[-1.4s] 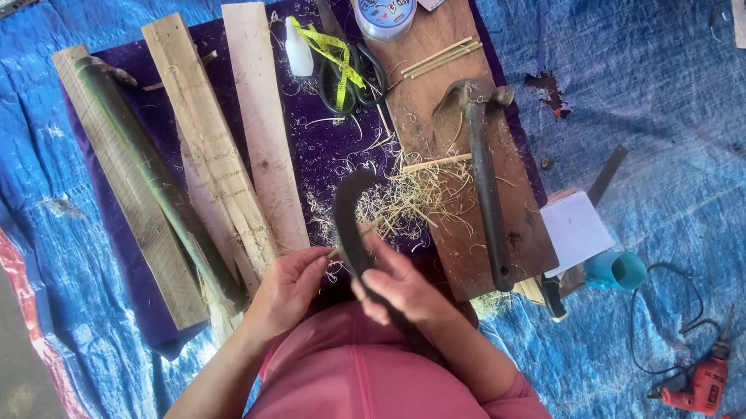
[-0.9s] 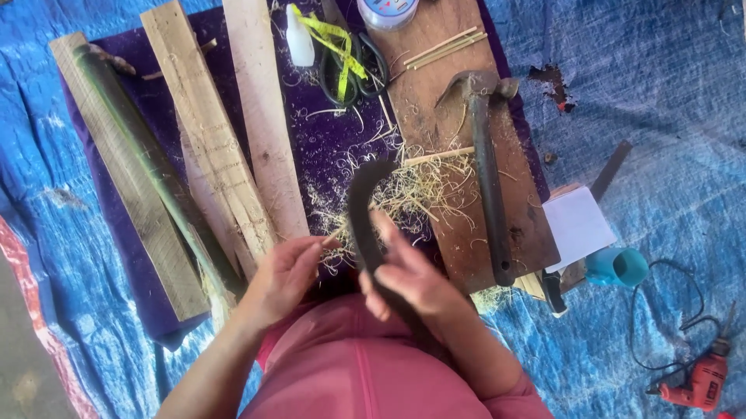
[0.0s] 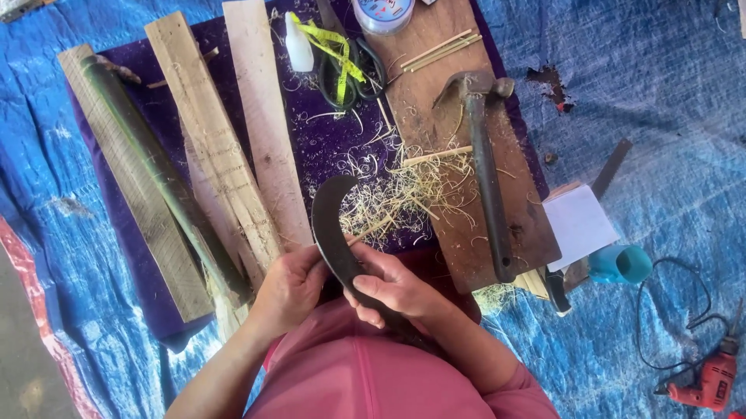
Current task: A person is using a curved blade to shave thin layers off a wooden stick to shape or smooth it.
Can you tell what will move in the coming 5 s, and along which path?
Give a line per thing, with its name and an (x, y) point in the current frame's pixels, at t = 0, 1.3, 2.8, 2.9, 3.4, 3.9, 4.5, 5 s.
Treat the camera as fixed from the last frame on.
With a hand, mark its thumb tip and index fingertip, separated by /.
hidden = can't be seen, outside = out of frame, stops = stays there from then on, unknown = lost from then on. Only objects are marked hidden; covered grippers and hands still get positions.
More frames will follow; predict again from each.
dark curved billhook blade: (345, 264) (397, 233) (344, 252) (401, 220) (396, 225) (398, 206) (382, 227) (339, 185)
thin wooden stick: (353, 240) (332, 235) (352, 232) (333, 241) (333, 241) (329, 229) (335, 243) (289, 192)
left hand: (332, 260)/(348, 260) (307, 257)/(325, 256) (322, 248)/(320, 281) (309, 253)/(318, 280) (313, 255)/(330, 265) (307, 251)/(324, 255) (311, 257)/(325, 254) (286, 206)/(285, 203)
right hand: (354, 283)/(333, 238) (398, 248)/(387, 201) (362, 270)/(349, 223) (398, 242)/(393, 198) (395, 244)/(391, 196) (398, 230)/(391, 189) (390, 237)/(374, 207) (348, 195)/(337, 150)

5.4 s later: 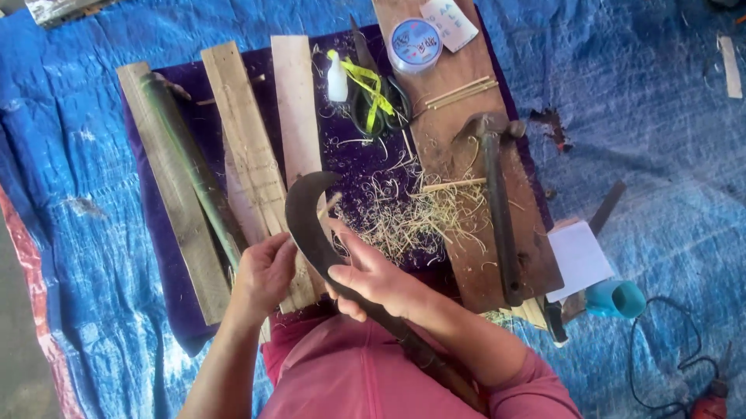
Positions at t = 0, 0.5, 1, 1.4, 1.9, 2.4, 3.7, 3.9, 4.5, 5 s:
dark curved billhook blade: (324, 258) (402, 231) (383, 239) (385, 254) (360, 273) (353, 270) (356, 277) (364, 268) (383, 258) (381, 261)
thin wooden stick: (319, 214) (286, 249) (308, 245) (324, 227) (363, 243) (354, 238) (363, 246) (367, 240) (345, 246) (346, 262)
left hand: (298, 240)/(311, 236) (272, 272)/(286, 270) (294, 271)/(308, 264) (310, 251)/(323, 246) (344, 259)/(355, 272) (339, 257)/(354, 253) (343, 256)/(351, 277) (337, 261)/(352, 271) (335, 259)/(349, 252) (332, 273)/(346, 263)
right hand: (333, 269)/(324, 219) (404, 240)/(401, 197) (389, 248)/(383, 208) (387, 262)/(386, 213) (368, 285)/(356, 230) (361, 280)/(343, 234) (367, 283)/(352, 238) (373, 280)/(356, 243) (391, 271)/(380, 220) (394, 268)/(377, 242)

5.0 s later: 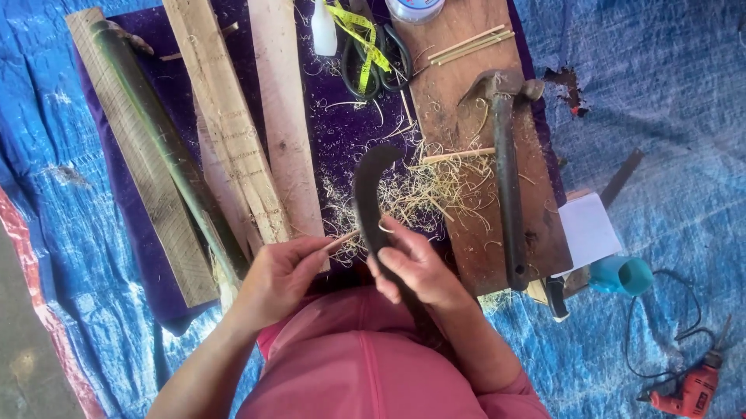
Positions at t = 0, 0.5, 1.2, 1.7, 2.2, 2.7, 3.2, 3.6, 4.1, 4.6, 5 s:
dark curved billhook blade: (377, 240) (359, 250) (370, 241) (389, 227) (397, 226) (373, 239) (373, 242) (426, 224) (404, 222) (408, 219) (370, 248)
thin wooden stick: (338, 242) (364, 222) (342, 240) (346, 239) (337, 236) (340, 240) (341, 240) (304, 237) (335, 238) (327, 240) (311, 229)
left hand: (321, 254)/(338, 242) (326, 246)/(341, 241) (327, 252)/(345, 257) (315, 256)/(336, 270) (309, 259)/(327, 246) (322, 254)/(336, 240) (327, 254)/(337, 241) (281, 261)/(287, 244) (308, 255)/(321, 245) (302, 259)/(309, 252) (314, 230)/(303, 220)
right hand: (390, 248)/(372, 219) (373, 262)/(359, 210) (382, 255)/(367, 214) (393, 248)/(382, 206) (395, 245)/(388, 198) (383, 253)/(363, 223) (377, 258)/(357, 226) (425, 235)/(411, 192) (404, 238)/(389, 201) (409, 237)/(392, 204) (377, 265)/(354, 223)

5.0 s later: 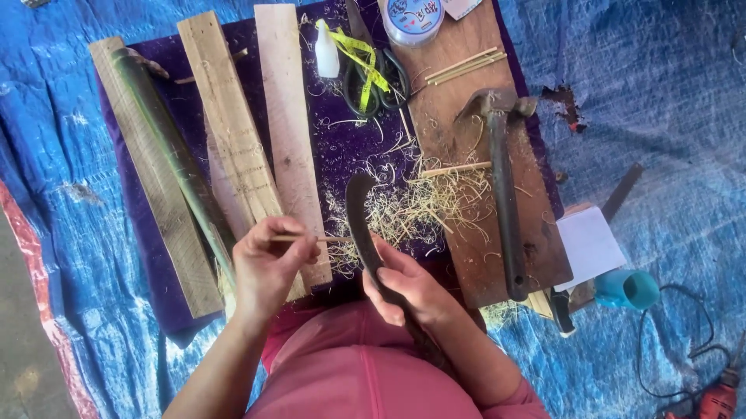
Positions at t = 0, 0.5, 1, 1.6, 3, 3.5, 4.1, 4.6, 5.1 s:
dark curved billhook blade: (369, 257) (392, 260) (369, 272) (374, 263) (349, 274) (439, 227) (342, 283) (344, 278) (416, 246)
thin wooden stick: (312, 239) (340, 225) (377, 242) (348, 245) (348, 251) (277, 258) (354, 244) (359, 243) (327, 258)
left hand: (315, 239)/(304, 230) (330, 246)/(349, 238) (350, 258)/(353, 275) (329, 261)/(343, 257) (316, 275)/(326, 281) (257, 287)/(259, 318) (331, 272)/(336, 289) (335, 268)/(352, 282) (288, 290)/(318, 272)
right hand: (376, 274)/(354, 233) (398, 275)/(385, 220) (374, 287)/(367, 229) (384, 278)/(388, 209) (352, 289)/(340, 283) (434, 236)/(432, 190) (352, 299)/(344, 236) (355, 296)/(345, 234) (415, 258)/(408, 210)

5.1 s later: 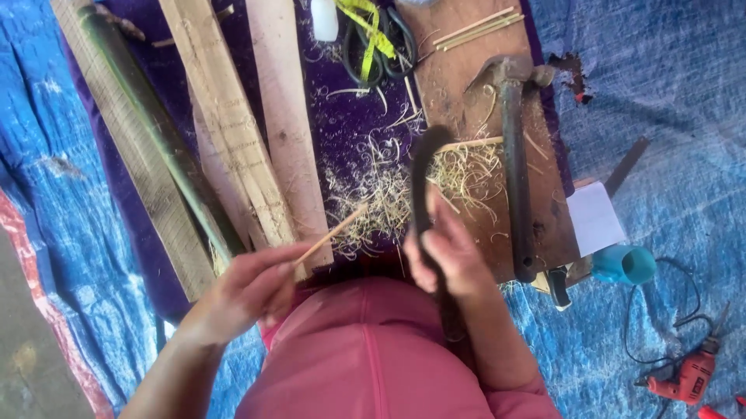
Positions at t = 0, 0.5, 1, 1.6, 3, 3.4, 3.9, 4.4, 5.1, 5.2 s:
dark curved billhook blade: (421, 223) (397, 231) (362, 257) (384, 236) (390, 244) (346, 269) (371, 243) (358, 260) (349, 273) (370, 257)
thin wooden stick: (326, 236) (342, 253) (342, 249) (337, 246) (333, 229) (359, 233) (340, 239) (366, 231) (358, 235) (345, 249)
left hand: (286, 270)/(318, 251) (296, 275)/(328, 254) (312, 267)/(341, 260) (303, 268)/(333, 255) (303, 263)/(320, 242) (333, 252)/(345, 266) (318, 255)/(336, 240) (328, 255)/(342, 251) (331, 254)/(345, 268) (328, 256)/(333, 278)
right hand: (420, 236)/(413, 184) (404, 245)/(392, 204) (374, 271)/(353, 231) (392, 254)/(377, 211) (395, 258)/(384, 198) (355, 283)/(341, 228) (381, 260)/(369, 211) (371, 273)/(358, 216) (361, 290)/(349, 226) (373, 276)/(354, 228)

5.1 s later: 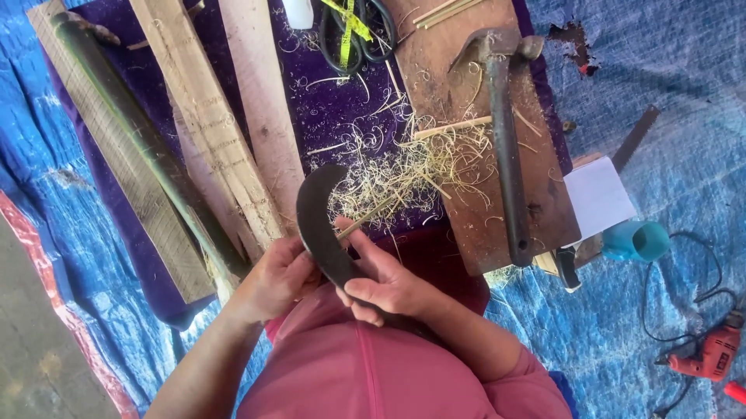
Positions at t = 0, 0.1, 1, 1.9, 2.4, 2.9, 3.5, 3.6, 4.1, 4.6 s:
dark curved billhook blade: (339, 269) (361, 252) (337, 272) (395, 232) (346, 264) (356, 261) (415, 226) (368, 256) (399, 235) (395, 236)
thin wooden stick: (347, 230) (334, 245) (346, 233) (345, 240) (352, 225) (358, 227) (284, 244) (302, 245) (303, 239) (318, 240)
left hand: (320, 251)/(336, 264) (317, 253)/(323, 275) (318, 254)/(333, 266) (322, 257)/(338, 255) (328, 249)/(336, 259) (318, 253)/(330, 274) (259, 278)/(278, 296) (277, 268)/(297, 284) (272, 268)/(279, 297) (295, 261)/(299, 285)
right hand: (352, 285)/(337, 222) (364, 271)/(343, 223) (351, 287)/(331, 220) (396, 245)/(383, 191) (355, 282)/(341, 213) (366, 272)/(353, 215) (415, 241)/(412, 180) (375, 272)/(367, 199) (401, 251)/(397, 189) (394, 251)/(388, 190)

